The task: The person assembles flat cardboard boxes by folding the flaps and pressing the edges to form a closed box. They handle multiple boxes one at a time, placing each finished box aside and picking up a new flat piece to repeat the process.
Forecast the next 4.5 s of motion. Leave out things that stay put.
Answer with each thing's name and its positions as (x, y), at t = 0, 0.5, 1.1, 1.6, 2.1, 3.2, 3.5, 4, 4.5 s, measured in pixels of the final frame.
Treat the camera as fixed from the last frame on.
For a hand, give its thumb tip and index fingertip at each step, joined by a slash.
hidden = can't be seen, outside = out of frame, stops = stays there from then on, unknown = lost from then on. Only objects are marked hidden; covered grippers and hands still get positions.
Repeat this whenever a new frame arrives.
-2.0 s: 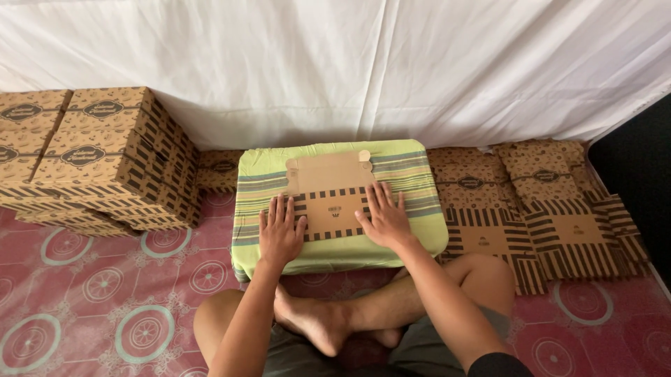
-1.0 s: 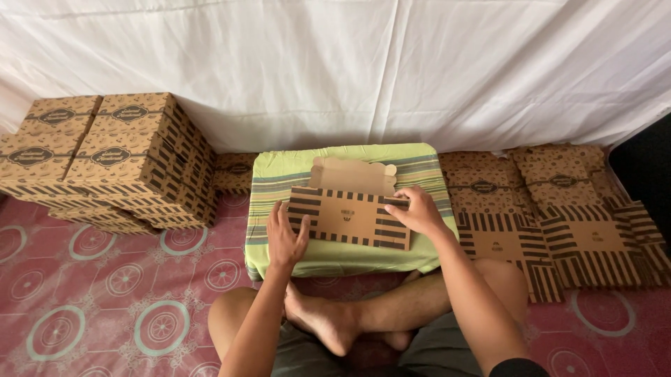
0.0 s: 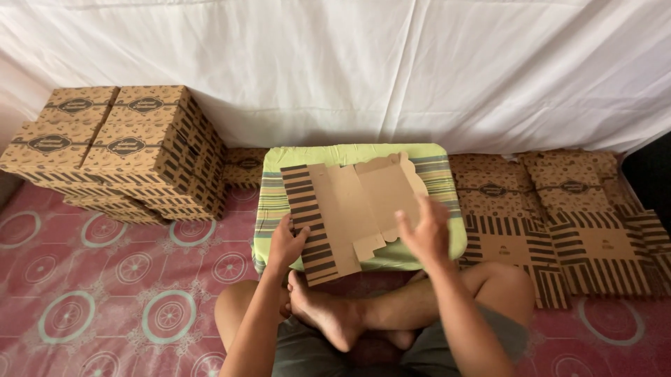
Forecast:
left hand: (308, 226)/(296, 213) (314, 225)/(300, 213) (312, 218)/(303, 208) (350, 220)/(336, 193) stops
right hand: (393, 215)/(411, 199) (427, 202)/(434, 190) (341, 250)/(339, 235) (343, 241)/(361, 215) (332, 193)/(349, 170) (337, 193)/(360, 171) (344, 203)/(366, 179) (353, 238)/(379, 213) (332, 191)/(352, 168)

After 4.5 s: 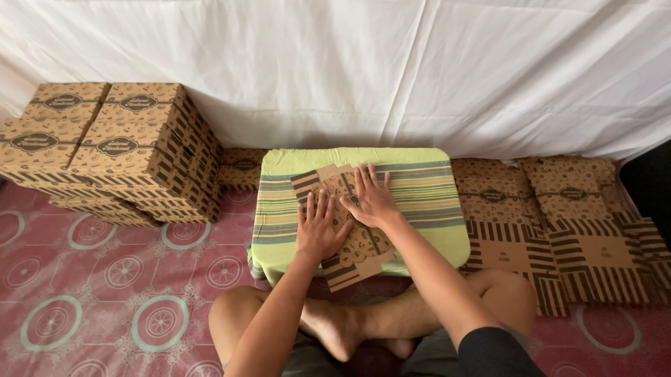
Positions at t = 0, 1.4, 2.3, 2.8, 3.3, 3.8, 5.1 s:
left hand: (355, 222)/(334, 197) (342, 216)/(332, 196) stops
right hand: (336, 197)/(355, 172) (336, 216)/(352, 187) (332, 215)/(355, 186) (338, 216)/(356, 189) (355, 262)/(383, 231) (333, 195)/(361, 173) (336, 211)/(365, 184)

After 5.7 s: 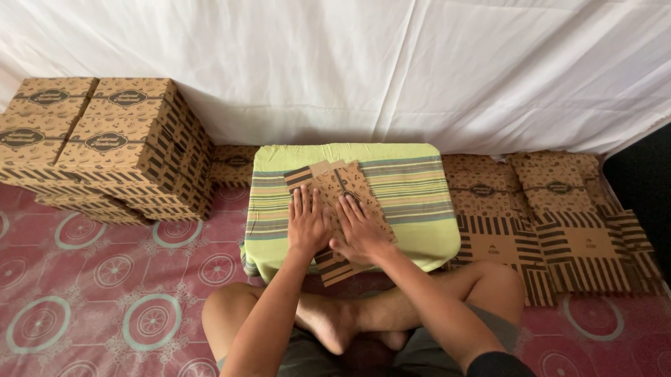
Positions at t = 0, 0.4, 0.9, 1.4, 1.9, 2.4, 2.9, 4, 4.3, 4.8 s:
right hand: (326, 240)/(337, 206) (340, 232)/(359, 204) (309, 203)/(325, 175) (327, 258)/(334, 222) (338, 225)/(363, 197) (315, 201)/(336, 172) (336, 263)/(350, 223) (356, 241)/(382, 213) (354, 268)/(387, 234) (325, 204)/(356, 180)

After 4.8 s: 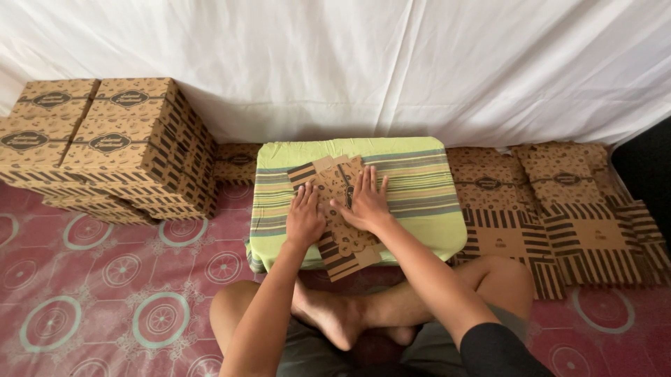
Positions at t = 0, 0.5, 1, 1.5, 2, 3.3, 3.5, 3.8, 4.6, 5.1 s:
left hand: (322, 204)/(316, 186) (315, 213)/(307, 181) (317, 211)/(312, 185) (317, 209)/(317, 188) (317, 210)/(318, 190) (316, 213)/(296, 179) (310, 208)/(301, 181) (310, 207)/(302, 182) (311, 209)/(318, 192) (311, 214)/(317, 192)
right hand: (328, 200)/(359, 175) (304, 205)/(322, 174) (307, 227)/(313, 193) (330, 295)/(336, 236) (355, 257)/(382, 222) (297, 221)/(308, 185) (303, 244)/(310, 201) (323, 291)/(326, 232) (361, 284)/(379, 237) (348, 229)/(376, 200)

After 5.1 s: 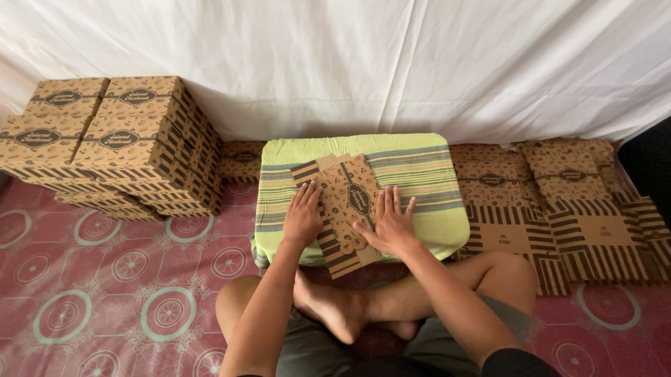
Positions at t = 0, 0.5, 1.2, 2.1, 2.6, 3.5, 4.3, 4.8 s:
flat printed cardboard box blank: (342, 212) (342, 212) (343, 212) (344, 213) (343, 213) (342, 212) (342, 211) (379, 196)
left hand: (315, 209)/(322, 188) (316, 207)/(321, 188) (318, 207)/(320, 186) (326, 202)/(315, 184) (326, 201)/(315, 184) (326, 205)/(323, 191) (318, 199)/(310, 183) (336, 262)/(361, 243)
right hand: (352, 223)/(380, 196) (366, 256)/(397, 224) (347, 290)/(348, 252) (346, 282)/(354, 253) (349, 277)/(358, 250) (326, 278)/(341, 229) (353, 247)/(344, 211) (441, 192)/(469, 173)

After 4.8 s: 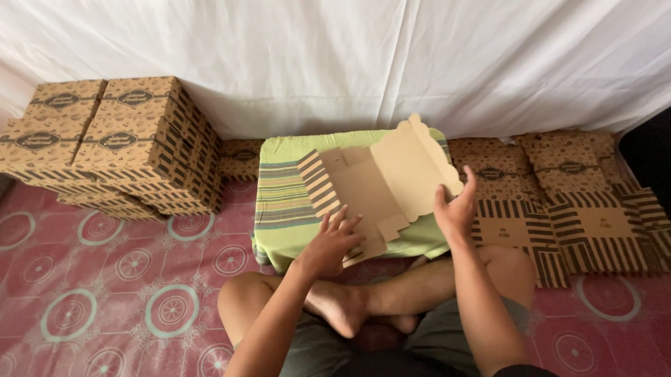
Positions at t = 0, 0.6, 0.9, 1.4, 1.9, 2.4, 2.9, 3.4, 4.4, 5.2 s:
left hand: (336, 260)/(361, 241) (310, 233)/(302, 234) (309, 224)/(290, 208) (310, 220)/(301, 213) (342, 216)/(322, 199) (375, 228)/(368, 203) (346, 236)/(337, 207) (342, 232)/(319, 201) (327, 234)/(315, 206) (383, 245)/(370, 210)
right hand: (439, 189)/(467, 169) (415, 227)/(437, 198) (372, 258)/(371, 232) (361, 207)/(371, 194) (359, 206)/(370, 197) (370, 202)/(376, 192) (359, 205)/(377, 192) stops

